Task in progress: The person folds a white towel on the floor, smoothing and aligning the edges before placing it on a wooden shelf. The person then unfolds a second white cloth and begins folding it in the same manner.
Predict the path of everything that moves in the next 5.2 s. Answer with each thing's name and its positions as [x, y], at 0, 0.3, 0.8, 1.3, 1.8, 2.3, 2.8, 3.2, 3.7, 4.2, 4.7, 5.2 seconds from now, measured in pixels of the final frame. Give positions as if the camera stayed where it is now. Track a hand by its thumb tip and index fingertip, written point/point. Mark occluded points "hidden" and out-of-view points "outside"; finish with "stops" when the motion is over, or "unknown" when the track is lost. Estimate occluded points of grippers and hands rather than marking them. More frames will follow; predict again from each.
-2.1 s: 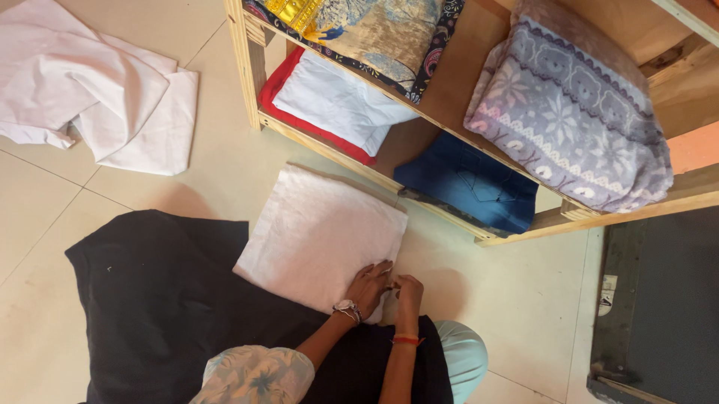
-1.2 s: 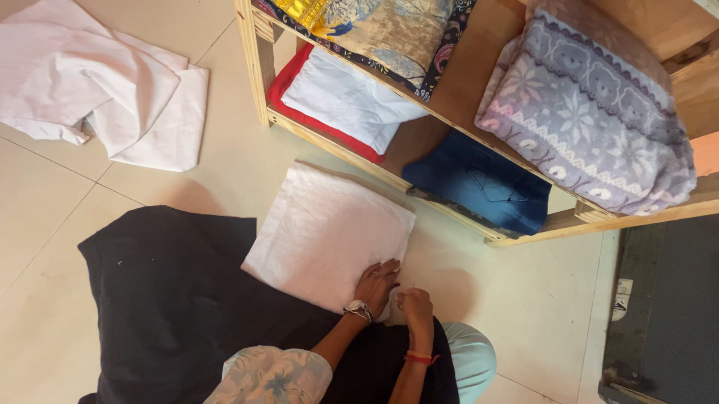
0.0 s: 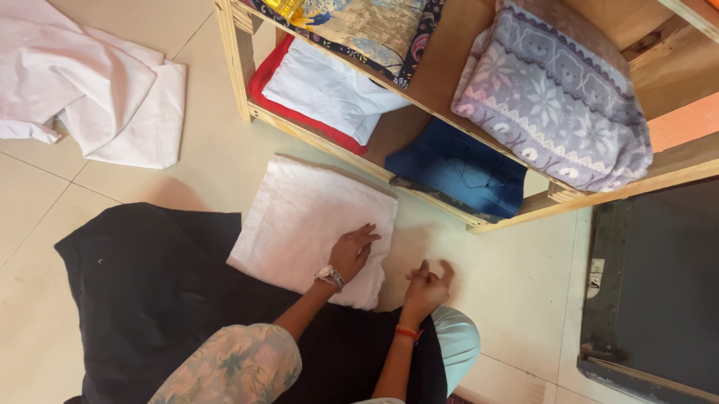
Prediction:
folded white towel: [316, 230] [313, 230] [314, 227] [314, 229] [314, 229] [314, 229] [316, 233] [323, 237] [343, 243] [342, 241] [342, 241] [336, 241]
left hand: [367, 246]/[377, 238] [379, 241]/[383, 222] [381, 241]/[385, 218] [326, 247]/[325, 221] [329, 270]/[331, 253] [330, 280]/[334, 266] [332, 279]/[339, 253] [333, 289]/[344, 264] [320, 261]/[296, 228] [321, 257]/[295, 224] [321, 258]/[296, 226] [296, 243]/[258, 219]
right hand: [424, 264]/[436, 264] [370, 271]/[383, 271] [373, 275]/[390, 279] [330, 255]/[344, 228] [334, 246]/[340, 224] [300, 241]/[294, 219] [330, 197]/[349, 178] [346, 204]/[367, 189] [305, 232]/[310, 206] [318, 197]/[331, 174] [310, 228]/[323, 207] [366, 266]/[404, 276]

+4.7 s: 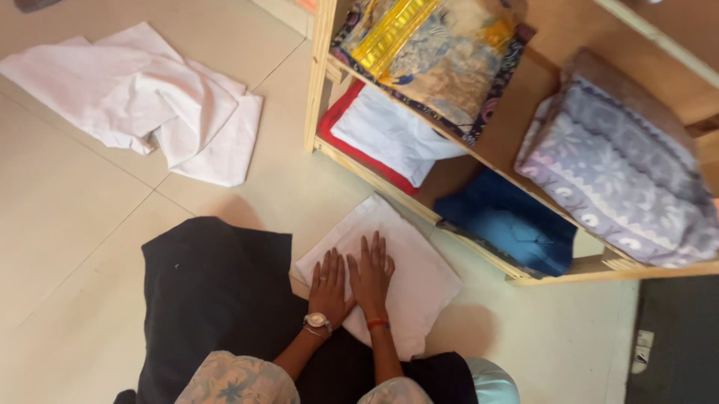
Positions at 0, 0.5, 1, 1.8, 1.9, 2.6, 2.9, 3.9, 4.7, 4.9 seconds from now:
folded white towel: [379, 276] [372, 272] [371, 275] [348, 270] [350, 270] [344, 294] [358, 327] [637, 155] [629, 166] [625, 173]
left hand: [359, 289]/[339, 255] [337, 272]/[305, 245] [330, 267]/[310, 251] [302, 264]/[280, 252] [308, 267]/[284, 255] [307, 271]/[321, 273] [319, 287]/[332, 290] [602, 103]/[604, 77] [561, 121]/[568, 83] [601, 125]/[607, 104]
right hand: [351, 258]/[366, 239] [401, 302]/[437, 316] [388, 299]/[397, 300] [377, 298]/[412, 300] [373, 299]/[411, 299] [391, 303]/[373, 295] [412, 344]/[389, 324] outside [700, 175]/outside [658, 150]/[664, 147]

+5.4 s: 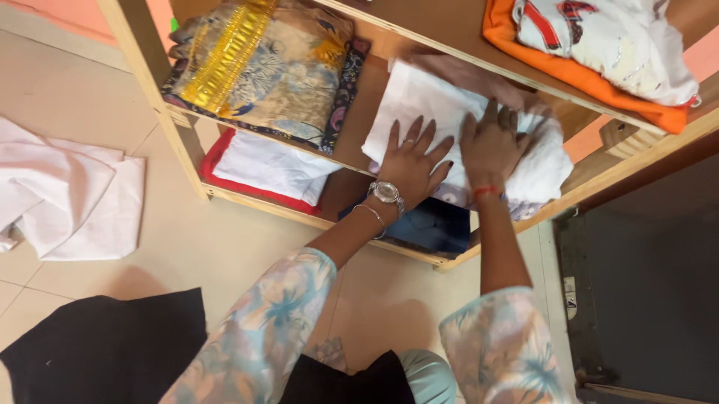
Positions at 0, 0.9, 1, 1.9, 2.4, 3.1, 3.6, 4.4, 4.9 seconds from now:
long white trouser-like cloth: [54, 193] [30, 192] [31, 194] [216, 288] [220, 283] [227, 277] [202, 291] [116, 345] [112, 374]
left hand: [450, 163]/[451, 136] [143, 260]/[113, 241] [146, 257]/[116, 234] [316, 385]/[326, 368] [160, 274]/[159, 268] [205, 281]/[204, 266] [242, 292]/[271, 274] outside [74, 280]/[72, 274]
right hand: [470, 117]/[494, 100] [437, 174]/[456, 148] [436, 173]/[456, 148] [432, 186]/[456, 158] [336, 297]/[362, 279] [343, 300]/[347, 293] outside outside [314, 270]/[314, 263]

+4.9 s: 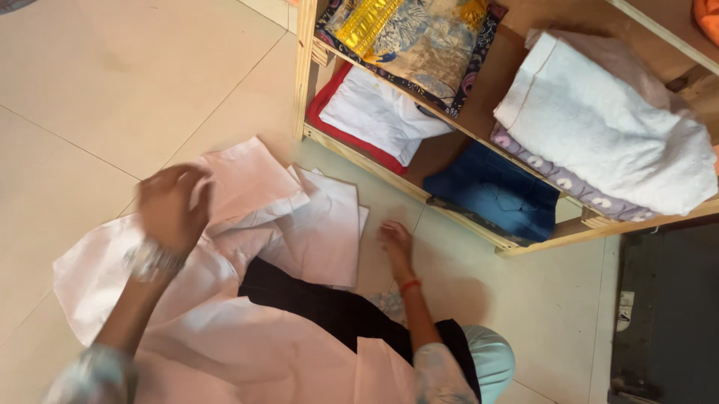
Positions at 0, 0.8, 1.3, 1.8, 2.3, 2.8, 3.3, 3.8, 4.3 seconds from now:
long white trouser-like cloth: [225, 275] [231, 260] [240, 252] [246, 250] [255, 241] [260, 239] [266, 246] [253, 240] [253, 247]
left hand: [205, 186]/[204, 179] [244, 179]/[214, 156] [240, 177]/[215, 155] [264, 185]/[260, 163] [253, 165]/[240, 145] [253, 167]/[237, 146] [274, 212]/[261, 196] [202, 253]/[192, 238] [127, 306]/[98, 278]
right hand: [384, 229]/[383, 223] [342, 237]/[354, 233] [489, 247]/[487, 246] [428, 283]/[451, 280] [421, 284]/[470, 273] [427, 279]/[473, 262] [391, 287]/[400, 260] [366, 365]/[351, 331] [438, 340]/[426, 313]

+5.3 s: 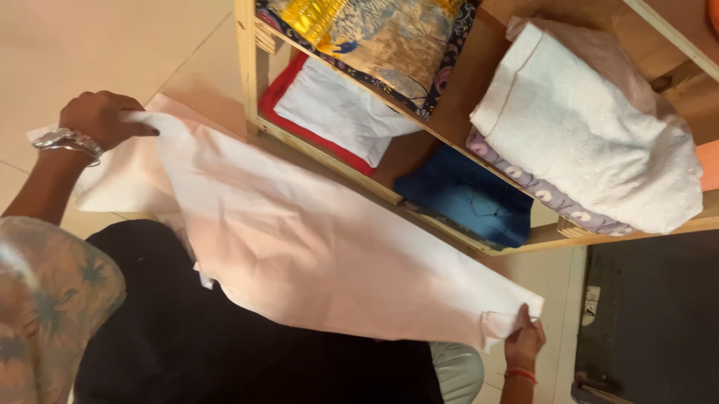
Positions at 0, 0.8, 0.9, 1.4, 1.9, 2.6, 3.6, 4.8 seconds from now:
long white trouser-like cloth: [292, 236] [289, 234] [295, 234] [298, 230] [303, 230] [286, 240] [290, 237] [290, 221]
left hand: [157, 134]/[138, 117] [240, 235]/[241, 187] [238, 272]/[253, 217] [217, 268]/[209, 221] [207, 268]/[204, 243] [204, 270]/[196, 269] [99, 149]/[76, 136] [277, 242]/[280, 207]
right hand: [528, 298]/[527, 301] [503, 303]/[505, 296] [521, 301]/[522, 296] [464, 322]/[455, 291] [483, 332]/[489, 326] [243, 306]/[248, 264] [218, 285]/[215, 265] [365, 266]/[386, 235]

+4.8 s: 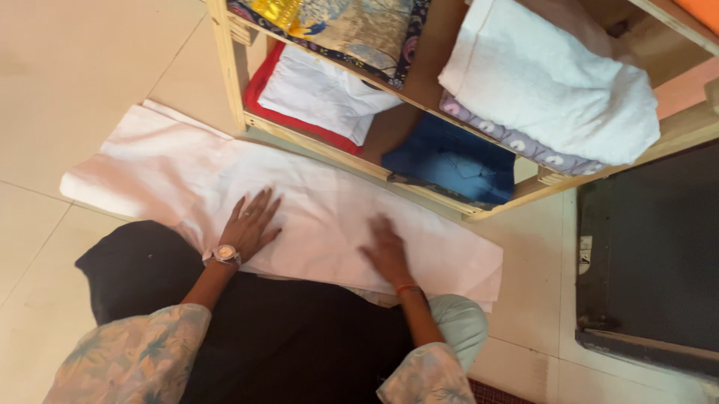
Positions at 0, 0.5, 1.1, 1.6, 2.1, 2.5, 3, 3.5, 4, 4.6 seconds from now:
left hand: [279, 230]/[279, 196] [278, 242]/[280, 210] [289, 259]/[290, 230] [287, 270]/[283, 268] [302, 236]/[303, 231] [300, 226]/[297, 200] [305, 208]/[299, 183] [254, 201]/[239, 174] [295, 219]/[286, 193] [293, 260]/[277, 218]
right hand: [366, 246]/[382, 215] [427, 278]/[452, 247] [483, 292]/[492, 292] [489, 299]/[494, 293] [396, 224]/[406, 208] [342, 223]/[357, 205] [335, 220]/[355, 201] [388, 221]/[411, 212] [405, 222]/[438, 206] [467, 282]/[457, 253]

